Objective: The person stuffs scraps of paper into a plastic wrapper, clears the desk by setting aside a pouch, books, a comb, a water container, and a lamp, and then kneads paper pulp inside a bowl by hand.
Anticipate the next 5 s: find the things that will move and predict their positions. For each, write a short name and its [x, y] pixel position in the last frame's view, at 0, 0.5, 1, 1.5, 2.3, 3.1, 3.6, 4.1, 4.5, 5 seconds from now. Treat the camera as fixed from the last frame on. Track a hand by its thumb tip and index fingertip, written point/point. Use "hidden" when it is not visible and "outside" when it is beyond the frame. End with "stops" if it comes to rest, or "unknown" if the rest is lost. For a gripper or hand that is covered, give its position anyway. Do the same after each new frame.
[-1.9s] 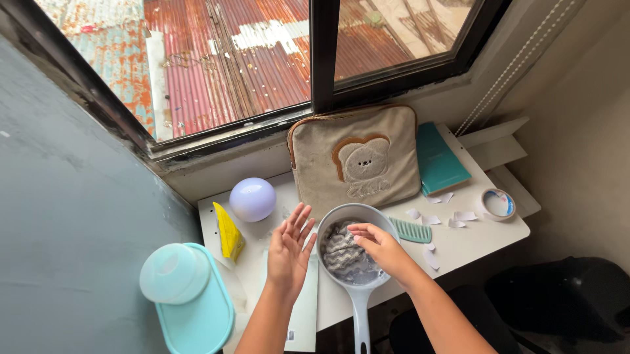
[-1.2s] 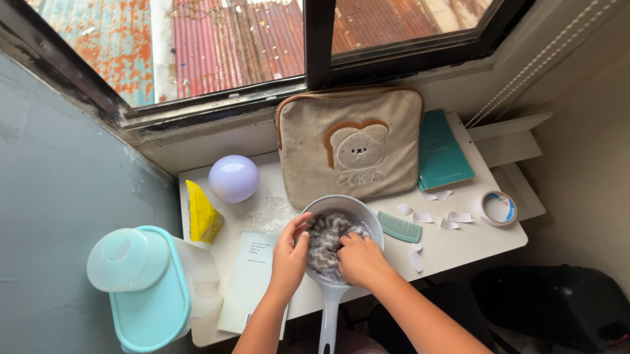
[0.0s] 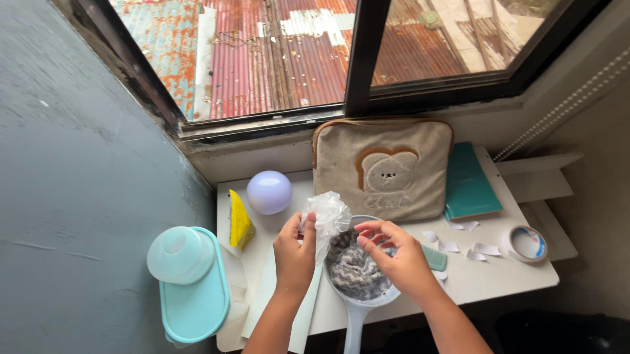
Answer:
clear plastic bag: [326, 218] [353, 214] [369, 218] [368, 217] [403, 248] [431, 245] [410, 211] [433, 228] [410, 172] [401, 199]
left hand: [312, 216]/[311, 227] [334, 219]/[349, 216] [348, 220]/[361, 217] [347, 218]/[360, 217] [381, 249]/[392, 233] [402, 251]/[394, 212] [364, 197]/[377, 200] [384, 211]/[412, 206] [377, 208]/[387, 172] [366, 222]/[322, 184]

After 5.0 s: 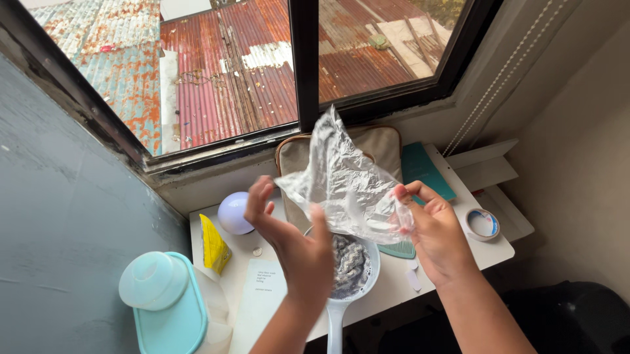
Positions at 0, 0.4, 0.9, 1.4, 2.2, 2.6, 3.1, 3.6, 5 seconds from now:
clear plastic bag: [346, 185] [373, 181] [379, 186] [380, 189] [367, 180] [375, 192] [363, 187] [369, 207] [415, 241]
left hand: [318, 208]/[274, 180] [385, 220]/[377, 214] [398, 226]/[377, 209] [380, 199]/[380, 195] [359, 209]/[360, 213] [334, 205]/[343, 158] [331, 195]/[333, 185] [363, 215]/[357, 201] [375, 255]/[393, 240]
right hand: [401, 194]/[398, 195] [418, 172]/[387, 179] [399, 195]/[400, 166] [398, 200]/[395, 162] [400, 213]/[390, 207] [400, 210]/[398, 174] [404, 208]/[387, 179] [380, 200]/[381, 204] [439, 283]/[422, 219]

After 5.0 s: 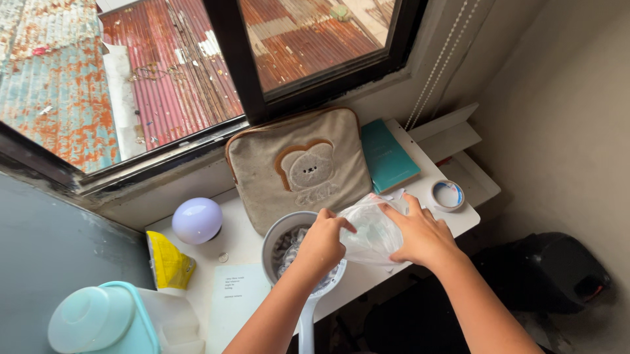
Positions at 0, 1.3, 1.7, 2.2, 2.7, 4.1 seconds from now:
clear plastic bag: [372, 229] [365, 210] [375, 203] [370, 202] [361, 191] [354, 189]
white paper scrap: hidden [398, 183] [398, 183] [398, 183] [398, 183] [386, 190]
left hand: [334, 249]/[351, 231] [350, 220]/[341, 201] [363, 222]/[361, 202] [351, 218]/[342, 196] [347, 211]/[333, 190] [336, 211]/[323, 192]
right hand: [397, 270]/[378, 206] [410, 209]/[408, 203] [382, 212]/[375, 197] [412, 189]/[406, 180] [403, 212]/[400, 206] [377, 208]/[388, 177]

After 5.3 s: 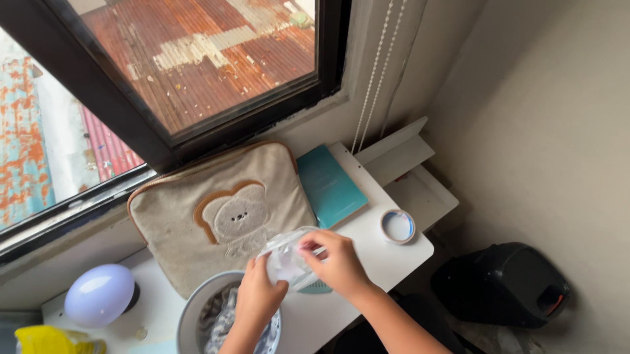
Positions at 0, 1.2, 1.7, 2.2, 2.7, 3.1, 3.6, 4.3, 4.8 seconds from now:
clear plastic bag: [293, 258] [282, 247] [279, 243] [273, 246] [218, 261] outside outside outside outside
left hand: [281, 280]/[269, 250] [265, 266]/[244, 238] [262, 265]/[240, 237] [264, 266]/[246, 233] [180, 290]/[169, 256] outside/[58, 340] outside outside outside
right hand: [305, 250]/[305, 245] [319, 256]/[315, 244] [329, 229]/[329, 221] [287, 246]/[283, 236] [264, 257]/[260, 249] [159, 348]/[152, 307] outside/[99, 349] outside outside

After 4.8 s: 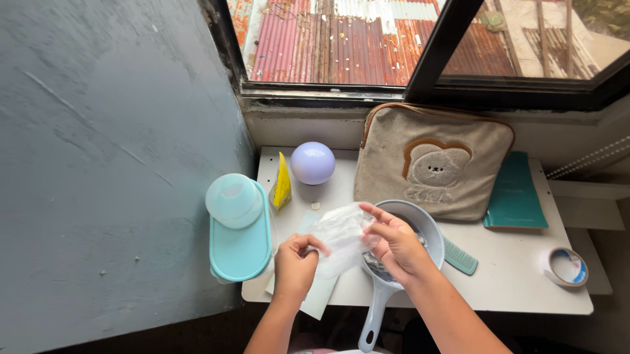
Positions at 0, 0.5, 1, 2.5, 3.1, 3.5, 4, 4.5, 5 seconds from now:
clear plastic bag: [339, 238] [344, 229] [356, 219] [436, 225] [440, 223] [456, 236] [541, 316] [509, 339] [479, 339]
left hand: [315, 255]/[324, 247] [314, 230]/[323, 201] [319, 232]/[331, 214] [407, 230]/[414, 207] [410, 221]/[414, 212] [418, 237]/[425, 221] [497, 308]/[518, 291] [483, 331]/[492, 316] [459, 337]/[468, 323]
right hand: [367, 227]/[362, 209] [376, 243]/[367, 229] [394, 238]/[380, 211] [453, 255]/[458, 215] [456, 239]/[463, 218] [473, 266]/[484, 221] [548, 348]/[568, 309] outside/[529, 347] outside/[493, 344]

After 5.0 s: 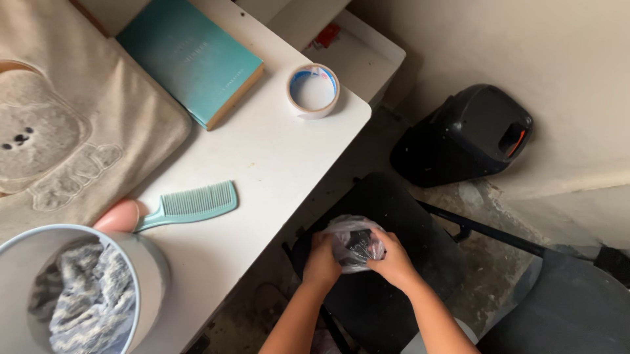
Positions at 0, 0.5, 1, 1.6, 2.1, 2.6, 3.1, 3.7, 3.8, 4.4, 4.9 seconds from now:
clear plastic bag: [353, 243] [361, 233] [355, 232] [358, 235] [358, 232] [317, 295] stops
roll of tape: [313, 90] [313, 90] [313, 90] [367, 218] [377, 230] [307, 337] stops
beige bear pouch: [59, 128] [59, 128] [59, 128] [59, 128] [59, 128] [59, 128] [59, 128] [91, 147] [102, 148] [77, 123] [240, 76]
left hand: [333, 264]/[334, 238] [336, 252]/[349, 228] [338, 250]/[338, 231] [346, 248]/[351, 240] [352, 256]/[355, 239] [330, 293]/[320, 258] outside outside outside outside outside
right hand: [369, 262]/[372, 229] [364, 250]/[367, 225] [331, 118]/[327, 87] [367, 242]/[367, 235] [373, 254]/[375, 246] [357, 253]/[357, 245] [19, 252]/outside [71, 96]/[101, 29] [67, 88]/[124, 36] [57, 41]/[136, 18] [326, 73]/[372, 45]

